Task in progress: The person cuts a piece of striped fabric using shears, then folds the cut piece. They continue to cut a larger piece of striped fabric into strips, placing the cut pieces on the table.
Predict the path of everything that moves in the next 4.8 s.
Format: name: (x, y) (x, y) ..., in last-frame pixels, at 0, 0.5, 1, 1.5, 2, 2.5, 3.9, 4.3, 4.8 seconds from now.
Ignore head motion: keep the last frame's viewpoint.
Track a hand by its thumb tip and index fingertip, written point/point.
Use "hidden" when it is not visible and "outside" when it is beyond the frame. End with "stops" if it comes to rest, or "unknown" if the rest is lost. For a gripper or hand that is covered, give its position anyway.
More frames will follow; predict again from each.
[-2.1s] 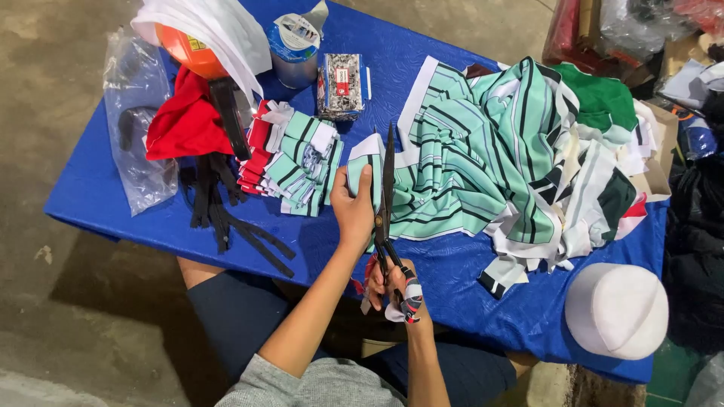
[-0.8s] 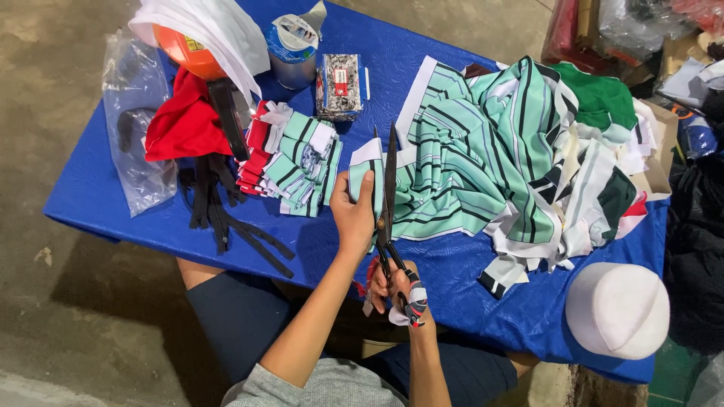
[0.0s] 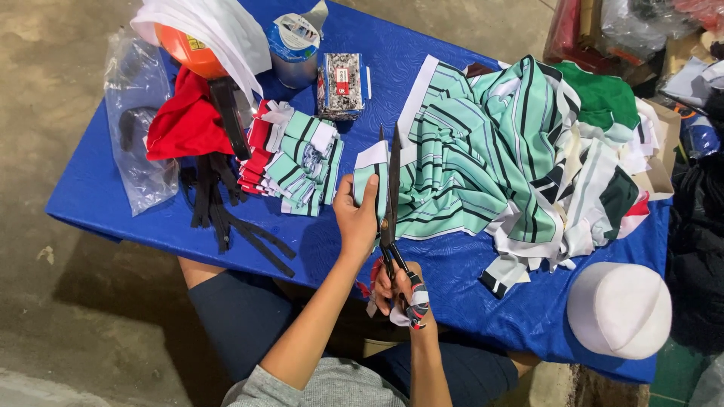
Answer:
black tailor's shears: (388, 231) (390, 232) (389, 230) (387, 226) (385, 225) (388, 224) (391, 227) (393, 226) (443, 198)
mint striped fabric strip with white ends: (369, 179) (371, 180) (376, 183) (375, 177) (374, 177) (376, 178) (377, 183) (379, 185) (360, 215)
left hand: (372, 178)/(371, 188) (371, 180)/(370, 188) (377, 160)/(374, 160) (384, 159)/(379, 170) (379, 164)/(376, 176) (385, 166)/(382, 176) (387, 174)/(385, 183) (390, 178)/(386, 185) (350, 189)/(358, 197)
right hand: (397, 267)/(383, 286) (403, 266)/(387, 284) (396, 270)/(384, 288) (401, 265)/(381, 281) (399, 262)/(381, 281) (399, 266)/(382, 284) (396, 262)/(386, 283) (398, 256)/(387, 282) (430, 234)/(436, 239)

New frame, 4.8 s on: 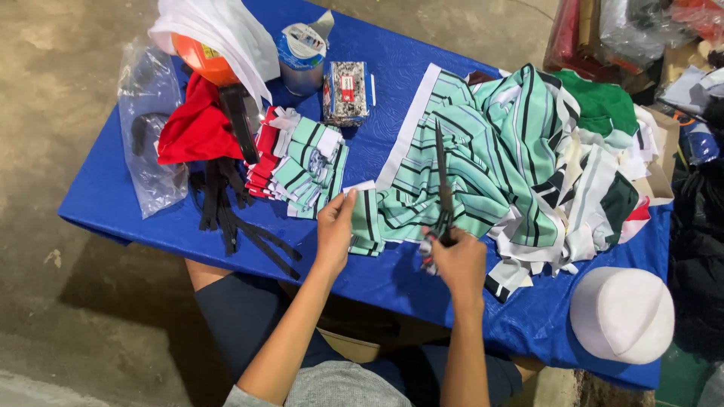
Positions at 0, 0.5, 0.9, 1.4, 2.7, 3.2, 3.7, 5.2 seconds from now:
black tailor's shears: (445, 203) (459, 191) stops
mint striped fabric strip with white ends: (363, 220) (383, 219) (400, 210) (433, 170) (395, 198) (396, 197) (395, 200) (392, 204)
left hand: (353, 195)/(362, 203) (378, 212)/(382, 212) (403, 199)/(409, 198) (437, 225)/(434, 231) (368, 257)/(366, 227) (370, 262)/(377, 251) (372, 270)/(374, 262) (373, 270)/(378, 246)
right hand: (431, 239)/(438, 244) (376, 238)/(377, 230) (379, 244)/(378, 236) (436, 141)/(429, 121) (386, 258)/(394, 239) (376, 268)/(382, 255) (382, 266)/(382, 261) (387, 265)/(385, 258)

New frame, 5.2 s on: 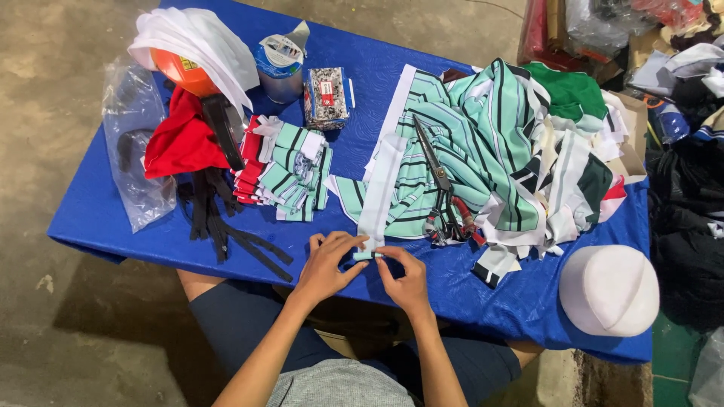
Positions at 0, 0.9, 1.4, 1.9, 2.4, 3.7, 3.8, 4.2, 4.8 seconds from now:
left hand: (365, 263)/(368, 239) (365, 259)/(367, 242) (365, 257)/(366, 240) (358, 257)/(360, 253) (355, 271)/(357, 267) (367, 230)/(366, 223) (365, 239)/(367, 233) (366, 256)/(366, 253) (362, 269)/(364, 262)
right hand: (379, 258)/(376, 251) (383, 246)/(382, 244) (383, 242)/(382, 243) (382, 264)/(380, 257) (378, 275)/(378, 273) (388, 236)/(392, 238) (384, 239)/(390, 241) (383, 254)/(385, 250) (377, 274)/(381, 262)

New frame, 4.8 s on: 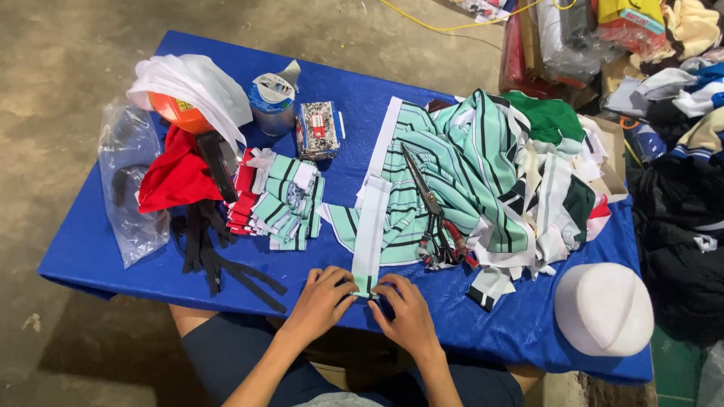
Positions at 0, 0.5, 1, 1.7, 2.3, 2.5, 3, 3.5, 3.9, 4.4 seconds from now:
left hand: (355, 298)/(357, 290) (355, 299)/(356, 292) (356, 299)/(356, 293) (356, 270)/(355, 262) (361, 285)/(359, 265) (354, 291)/(358, 276) (357, 286)/(359, 287) (357, 283)/(361, 280) (353, 280)/(358, 268) (355, 283)/(358, 269)
right hand: (371, 302)/(374, 290) (370, 301)/(373, 289) (372, 299)/(374, 293) (375, 273)/(382, 267) (381, 274)/(381, 267) (379, 287)/(384, 269) (371, 290)/(369, 286) (372, 289)/(370, 284) stops

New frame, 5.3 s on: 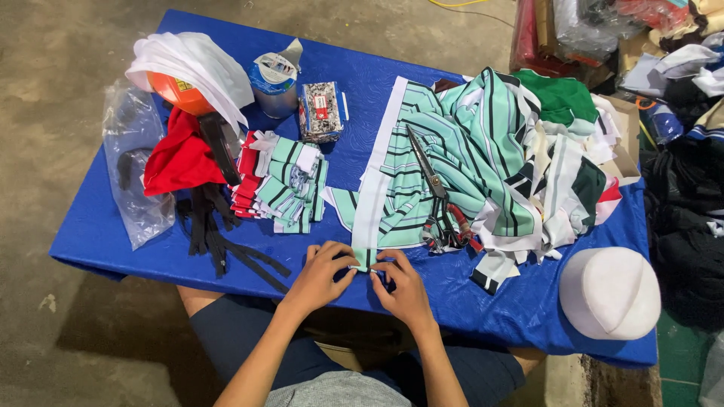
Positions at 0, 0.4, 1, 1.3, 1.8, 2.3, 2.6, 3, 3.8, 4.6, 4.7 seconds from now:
left hand: (354, 271)/(357, 268) (358, 282)/(361, 272) (354, 271)/(358, 253) (356, 270)/(359, 254) (354, 267)/(355, 253) (356, 275)/(357, 261) (354, 270)/(358, 264) (360, 275)/(361, 255) (352, 263)/(350, 250) (356, 271)/(358, 258) (357, 271)/(359, 256)
right hand: (373, 274)/(371, 270) (373, 277)/(367, 270) (376, 271)/(375, 260) (371, 272)/(372, 260) (370, 276)/(369, 264) (375, 275)/(369, 266) (374, 270)/(371, 264) (375, 272)/(374, 265) (375, 268)/(378, 254) (370, 272)/(367, 258) (367, 271)/(367, 256)

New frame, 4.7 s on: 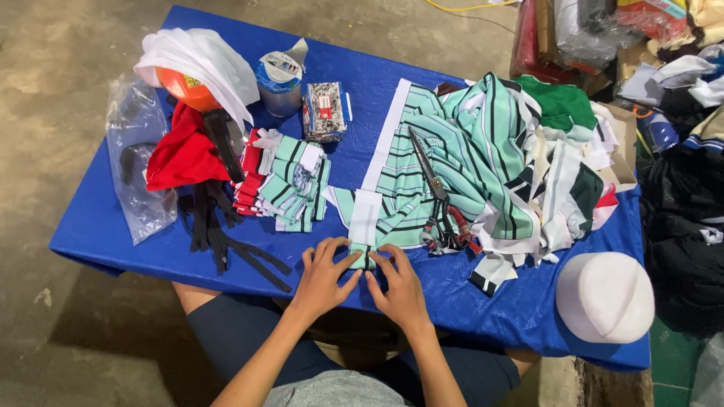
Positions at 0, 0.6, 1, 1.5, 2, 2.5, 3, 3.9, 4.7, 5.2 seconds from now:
mint striped fabric strip with white ends: (364, 230) (363, 227) (363, 226) (364, 225) (360, 231) (358, 233) (357, 234) (350, 239) (347, 243) (346, 243)
left hand: (358, 271)/(359, 256) (353, 268)/(360, 246) (353, 265)/(360, 245) (357, 259)/(359, 254) (353, 265)/(359, 259) (350, 268)/(360, 261) (352, 271)/(361, 264) (356, 257)/(359, 247) (340, 255)/(339, 246) (344, 273)/(342, 259)
right hand: (367, 271)/(368, 256) (362, 271)/(360, 255) (364, 267)/(362, 253) (365, 260)/(363, 254) (366, 267)/(364, 262) (366, 272)/(364, 263) (365, 274)/(363, 266) (366, 258)/(366, 251) (354, 250)/(355, 240) (357, 264)/(361, 258)

